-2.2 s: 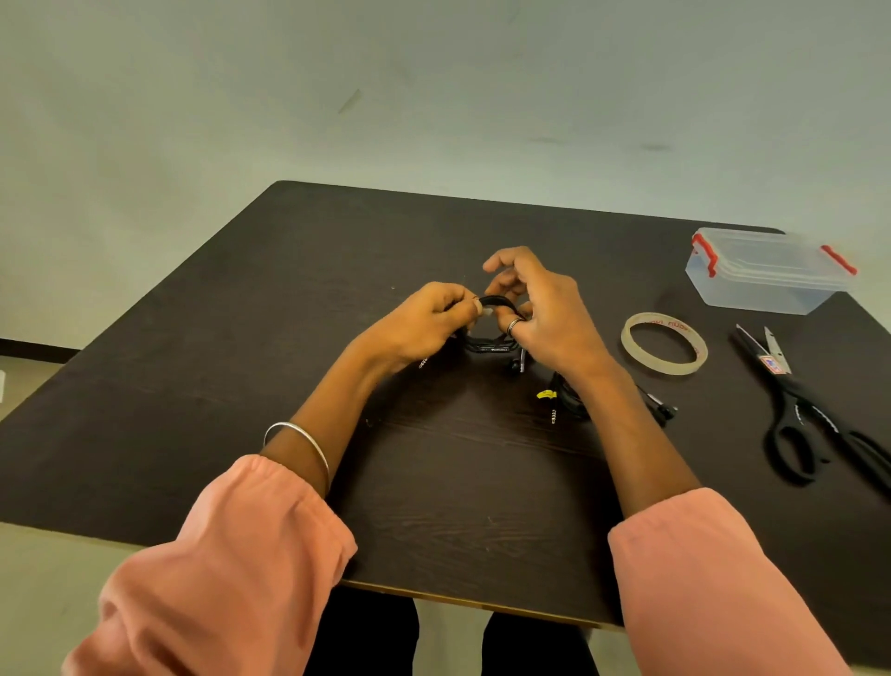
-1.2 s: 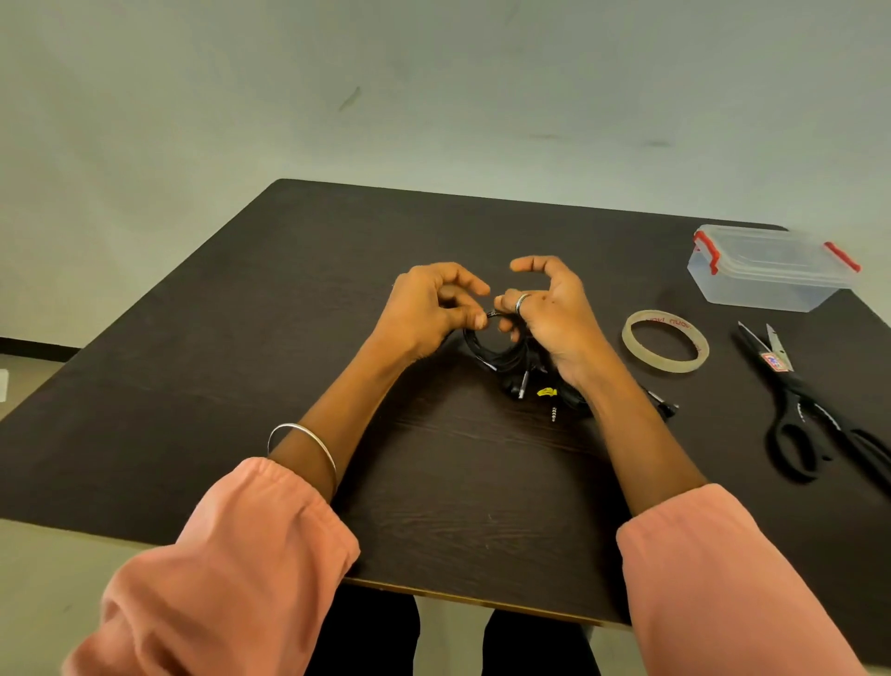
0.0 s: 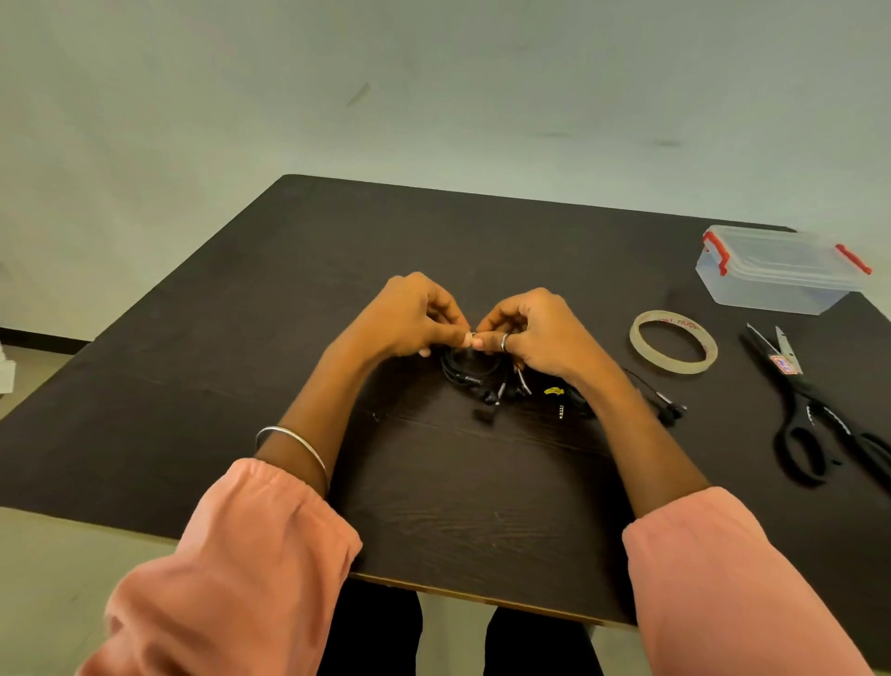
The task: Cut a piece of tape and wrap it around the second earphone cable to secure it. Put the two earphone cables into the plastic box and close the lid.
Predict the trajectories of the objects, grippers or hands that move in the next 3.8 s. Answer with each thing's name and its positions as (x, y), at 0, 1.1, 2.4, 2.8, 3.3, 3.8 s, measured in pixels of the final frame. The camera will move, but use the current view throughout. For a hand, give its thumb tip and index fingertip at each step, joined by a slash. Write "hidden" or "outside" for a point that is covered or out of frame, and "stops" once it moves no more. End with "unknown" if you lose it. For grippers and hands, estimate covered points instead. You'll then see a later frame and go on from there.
clear plastic box with red latches: (777, 279) (777, 279) (497, 278) (485, 291) stops
clear plastic lid: (785, 254) (785, 254) (498, 249) (486, 262) (488, 261) (506, 217)
left hand: (466, 340)/(468, 337) (678, 249)/(671, 267) (435, 247)/(433, 242) (421, 250)/(425, 262) (431, 275)/(407, 217) (448, 314)/(412, 224)
right hand: (473, 342)/(477, 338) (844, 281)/(888, 273) (553, 253)/(558, 277) (559, 260)/(548, 278) (525, 260)/(553, 207) (531, 237)/(528, 224)

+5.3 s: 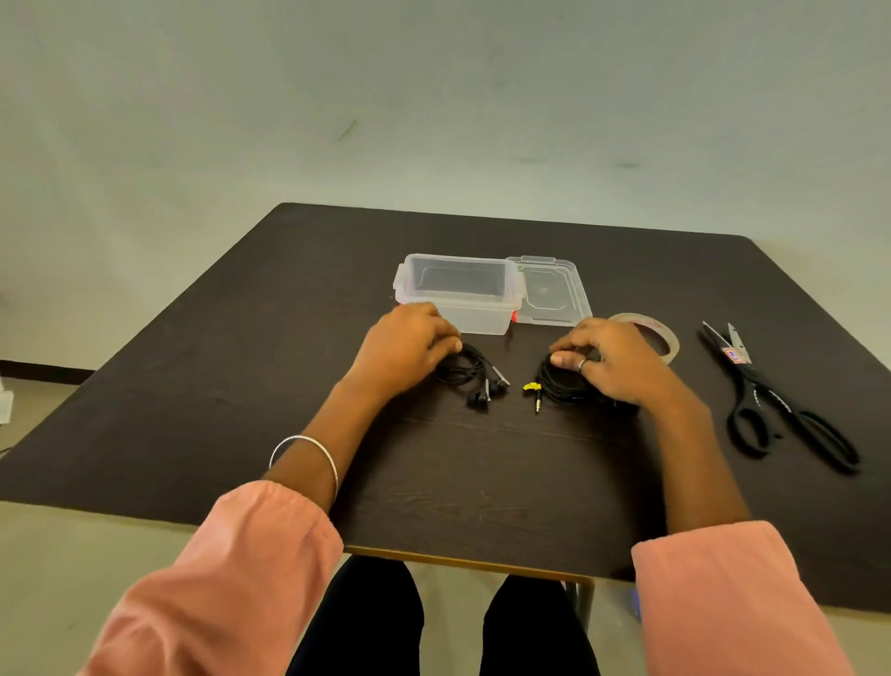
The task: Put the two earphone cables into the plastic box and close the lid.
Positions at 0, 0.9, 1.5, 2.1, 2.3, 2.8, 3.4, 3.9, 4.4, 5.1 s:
black coiled earphones: (464, 368) (431, 244) (456, 280) (439, 288) stops
black coiled earphones with yellow tag: (572, 379) (538, 252) (516, 233) (482, 235) (453, 235) (472, 284) (481, 292) stops
clear plastic lid: (550, 290) (550, 290) (550, 290) (550, 290) (550, 290) (550, 290) (550, 290) (550, 290) (568, 267) (492, 195)
left hand: (458, 339)/(459, 334) (427, 220)/(429, 204) (439, 260)/(442, 262) (422, 284)/(401, 249) (430, 267)/(406, 254) (417, 261)/(404, 260) (413, 241)/(413, 242) (522, 233)/(512, 237) (521, 241)/(515, 247) (442, 155)/(436, 205)
right hand: (555, 359)/(548, 352) (534, 235)/(531, 216) (520, 213)/(519, 199) (485, 220)/(482, 202) (464, 226)/(469, 209) (491, 269)/(495, 258) (511, 249)/(511, 253) (574, 291)/(597, 300) (601, 273)/(607, 284) (531, 216)/(532, 193)

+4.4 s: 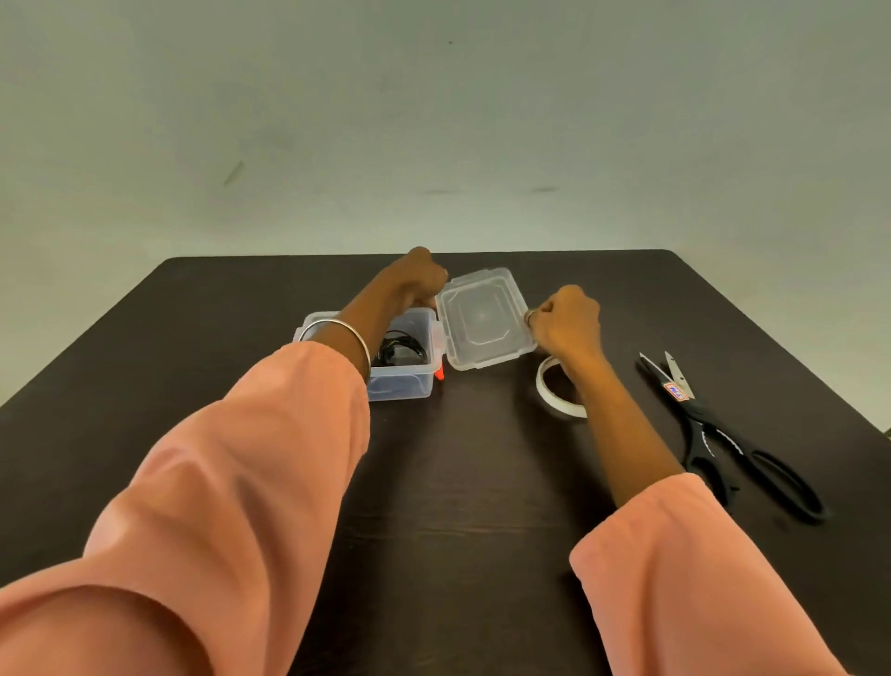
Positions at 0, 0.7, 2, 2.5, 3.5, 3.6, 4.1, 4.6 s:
clear plastic box with red latches: (386, 362) (386, 362) (386, 362) (375, 364) (377, 362) (377, 362) (428, 334) (649, 291)
clear plastic lid: (484, 319) (360, 265) (354, 340) (360, 340) (365, 336) (365, 336) (421, 307) (655, 265)
left hand: (438, 284)/(434, 290) (315, 206)/(327, 260) (304, 321)/(309, 318) (302, 328)/(310, 343) (300, 324)/(309, 348) (299, 322)/(302, 362) (344, 302)/(370, 315) (566, 212)/(588, 261)
right hand: (528, 311)/(535, 322) (430, 269)/(426, 243) (401, 364)/(407, 337) (423, 341)/(440, 319) (435, 324)/(441, 336) (433, 322)/(443, 336) (486, 303)/(490, 298) (711, 273)/(713, 266)

